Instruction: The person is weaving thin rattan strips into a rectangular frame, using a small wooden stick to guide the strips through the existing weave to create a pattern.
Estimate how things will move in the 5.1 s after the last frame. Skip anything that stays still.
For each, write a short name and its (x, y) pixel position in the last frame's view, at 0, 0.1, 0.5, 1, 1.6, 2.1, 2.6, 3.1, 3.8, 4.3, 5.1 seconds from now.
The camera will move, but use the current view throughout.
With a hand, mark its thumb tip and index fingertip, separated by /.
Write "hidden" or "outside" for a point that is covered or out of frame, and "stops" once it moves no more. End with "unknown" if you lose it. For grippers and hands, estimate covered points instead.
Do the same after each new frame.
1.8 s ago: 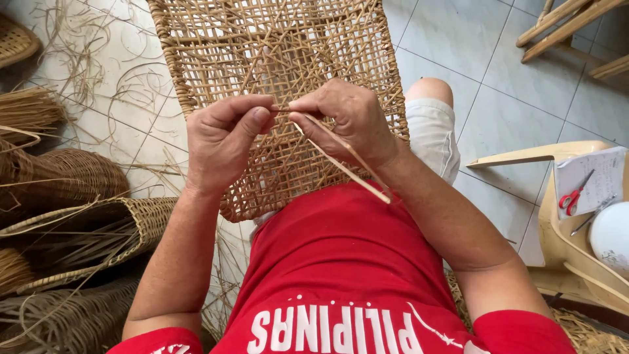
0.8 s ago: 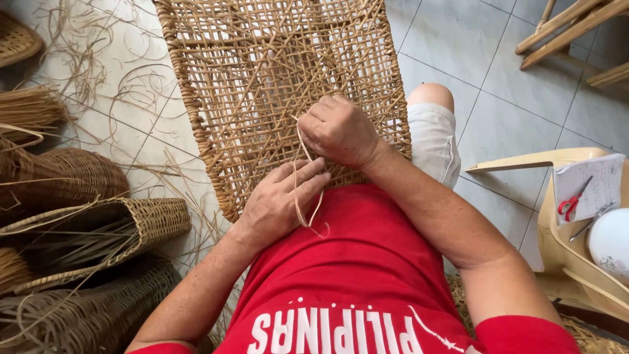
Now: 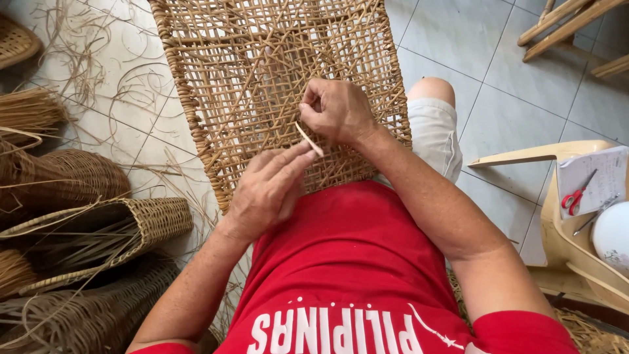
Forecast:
thin rattan strip: (314, 147) (307, 113) (321, 112) (286, 106) (305, 112) (246, 99) (194, 65) (161, 74) (157, 74) (156, 74) (220, 91)
left hand: (302, 174)/(315, 154) (287, 158)/(298, 138) (271, 118)/(266, 123) (259, 113)/(256, 117) (262, 102)/(264, 106) (164, 50)/(186, 70) (74, 18)/outside (258, 99)/(229, 105) (244, 93)/(218, 101) (251, 91)/(220, 102) (223, 87)/(191, 81)
right hand: (302, 106)/(308, 107) (301, 107)/(306, 109) (300, 111)/(302, 110) (289, 109)/(287, 110) (274, 129)/(278, 97) (292, 120)/(285, 122) (293, 125)/(286, 112) (305, 118)/(295, 117) (301, 125)/(296, 119) (297, 129)/(290, 119) (323, 101)/(315, 90)

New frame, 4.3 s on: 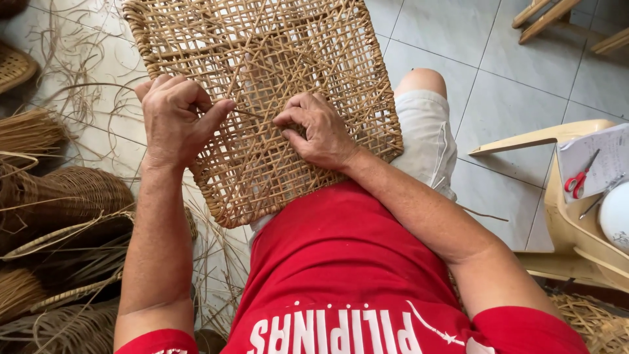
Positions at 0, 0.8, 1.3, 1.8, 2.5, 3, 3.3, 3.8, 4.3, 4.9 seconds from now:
thin rattan strip: (138, 90) (203, 101) (181, 105) (140, 113) (284, 188) (286, 188) (287, 189) (288, 192) (273, 109) (268, 146)
left hand: (234, 99)/(204, 113) (206, 98)/(175, 94) unknown
right hand: (284, 133)/(276, 124) (307, 104)/(299, 93) (258, 88)/(235, 74) (236, 140)/(192, 134) (259, 115)/(259, 103) (284, 113)/(280, 108) (282, 121)/(276, 114) (277, 131)/(270, 122) (291, 121)/(251, 134) (283, 155)/(279, 170)

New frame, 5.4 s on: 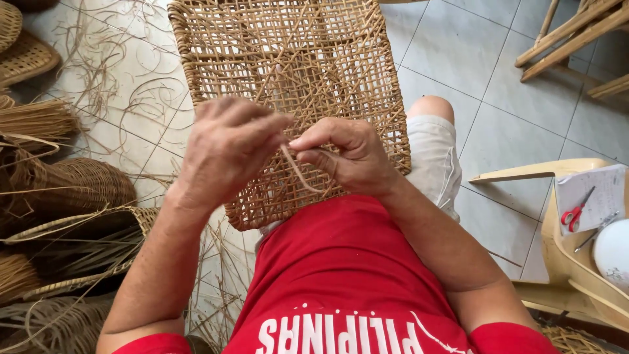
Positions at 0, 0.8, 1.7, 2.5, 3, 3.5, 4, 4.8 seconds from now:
thin rattan strip: (311, 187) (319, 203) (307, 169) (325, 202) (323, 188) stops
left hand: (285, 138)/(287, 117) (269, 182)/(282, 190) (272, 149)/(270, 115) (309, 181)/(319, 170) (308, 181)/(322, 168) stops
right hand: (299, 158)/(295, 147) (295, 210)/(282, 191) (317, 178)/(313, 180) (311, 125)/(301, 126) (297, 108)/(288, 113) (296, 113)/(286, 120) (310, 114)/(296, 120) (311, 111)/(300, 117)

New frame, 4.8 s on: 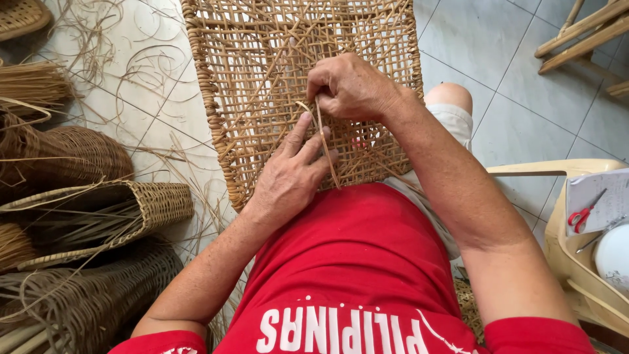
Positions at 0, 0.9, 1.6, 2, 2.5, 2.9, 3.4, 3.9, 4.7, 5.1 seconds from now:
thin rattan strip: (333, 173) (321, 120) (330, 82) (294, 61) (300, 91) (275, 88) (277, 87) (298, 77) (283, 58) (294, 85)
left hand: (323, 167)/(336, 153) (277, 110)/(266, 91) (252, 85)/(245, 90) (252, 86)/(249, 91) (256, 86)/(252, 90) (261, 91)/(258, 95) (260, 92)/(257, 96) (258, 94)/(254, 101) (259, 97)/(253, 102) (250, 87)/(247, 93)
right hand: (325, 94)/(314, 101) (304, 101)/(299, 105) (290, 94)/(289, 90) (292, 95)/(288, 93) (274, 101)/(273, 79) (267, 93)/(269, 78) (281, 94)/(273, 90) (283, 96)/(280, 91) (278, 81)/(280, 89) (316, 83)/(294, 89)

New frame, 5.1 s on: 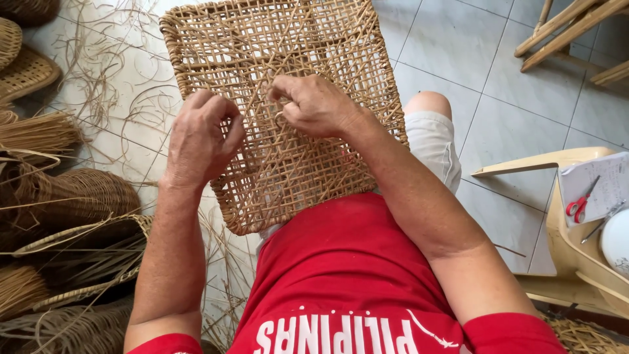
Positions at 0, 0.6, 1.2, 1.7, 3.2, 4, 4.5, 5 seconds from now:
thin rattan strip: (275, 108) (241, 105) (262, 107) (293, 105) (297, 132) (291, 128) (221, 104) (214, 123)
left hand: (236, 115)/(233, 120) (205, 95)/(207, 98) (209, 78)/(214, 75) (201, 79)/(207, 77) (214, 87)/(218, 86) (269, 81)/(271, 87) (113, 41)/(112, 44) (153, 91)/(144, 93)
right hand: (295, 104)/(276, 112) (298, 107)/(294, 116) (266, 116)/(280, 115) (290, 105)/(285, 138) (309, 126)/(326, 145) (295, 106)/(318, 119) (283, 125)/(297, 128) (287, 119)/(301, 135)

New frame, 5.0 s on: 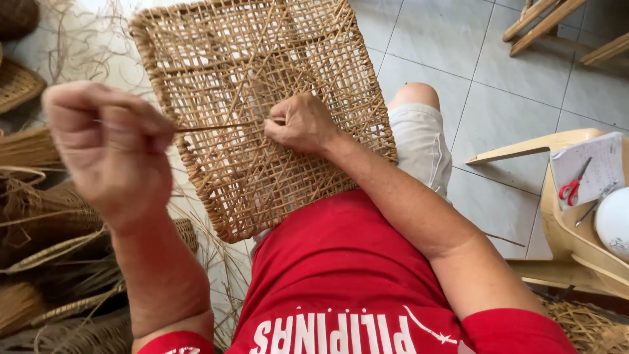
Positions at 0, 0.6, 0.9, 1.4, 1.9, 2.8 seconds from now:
thin rattan strip: (192, 129) (160, 119) (228, 95) (256, 131) (143, 70) (240, 91)
left hand: (117, 102)/(108, 104) (118, 104)/(127, 67) (235, 139)/(224, 111) (244, 116)/(243, 125) (156, 73)/(173, 79) (231, 102)/(231, 100)
right hand: (271, 120)/(286, 134) (265, 113)/(274, 115) (274, 114)/(276, 116) (269, 119)/(271, 119) (265, 127)/(274, 127) (272, 134)/(264, 126)

